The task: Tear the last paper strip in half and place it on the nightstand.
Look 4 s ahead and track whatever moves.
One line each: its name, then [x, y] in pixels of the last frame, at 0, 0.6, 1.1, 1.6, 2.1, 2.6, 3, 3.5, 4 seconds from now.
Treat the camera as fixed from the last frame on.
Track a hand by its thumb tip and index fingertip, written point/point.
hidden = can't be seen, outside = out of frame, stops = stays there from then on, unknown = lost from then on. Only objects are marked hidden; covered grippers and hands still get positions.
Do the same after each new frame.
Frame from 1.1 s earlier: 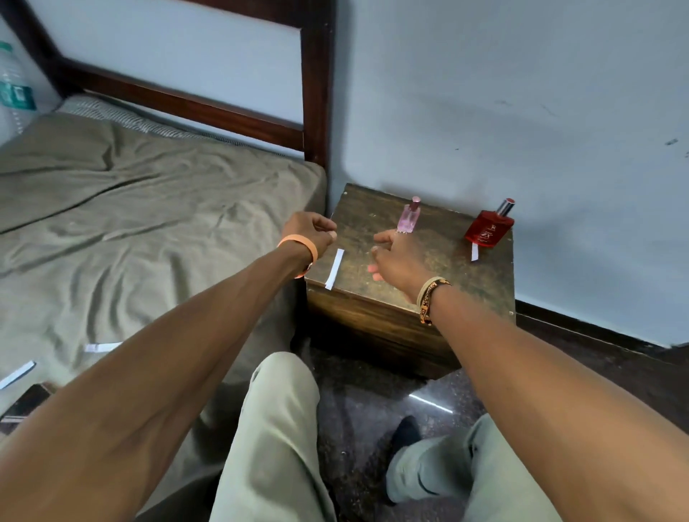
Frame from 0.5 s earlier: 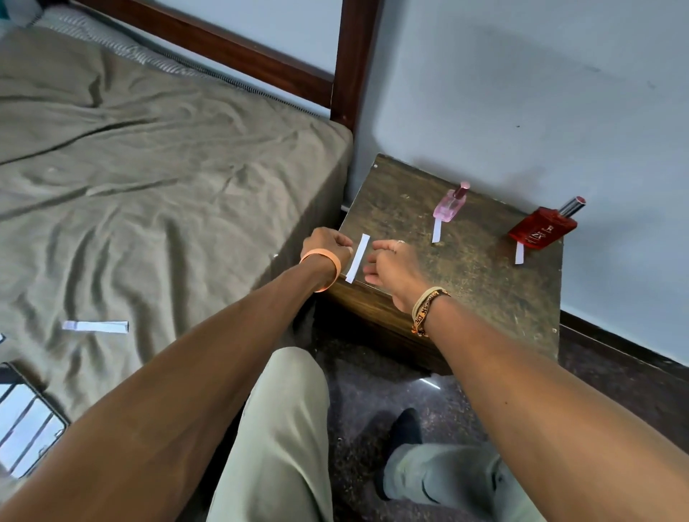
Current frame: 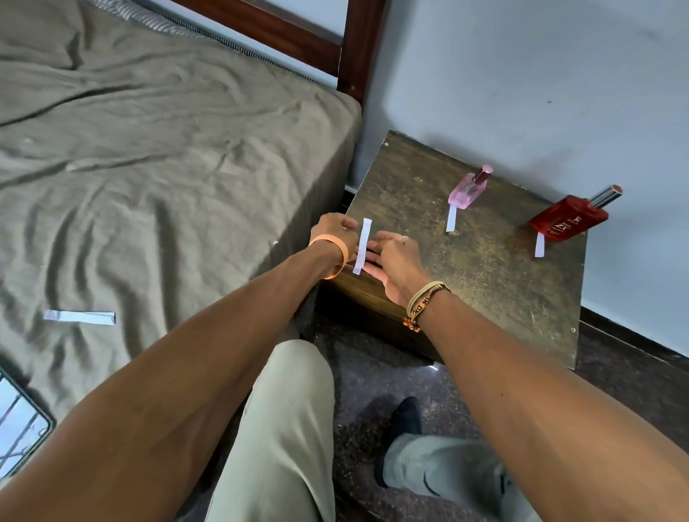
white paper strip: [363, 246] [366, 246] [397, 232] [520, 245] [613, 281] [627, 305] [609, 316] [572, 319] [562, 317]
left hand: [353, 239]/[357, 228] [364, 247]/[363, 236] [392, 234]/[398, 220] [508, 247]/[517, 231] [595, 280]/[614, 266] [616, 308]/[630, 293] [596, 320]/[611, 307] [562, 322]/[573, 313] [550, 317]/[562, 311]
right hand: [379, 253]/[374, 238] [366, 264]/[372, 241] [399, 243]/[401, 229] [516, 255]/[523, 238] [598, 280]/[617, 270] [615, 307]/[628, 296] [595, 318]/[616, 313] [568, 323]/[580, 317] [559, 321]/[567, 313]

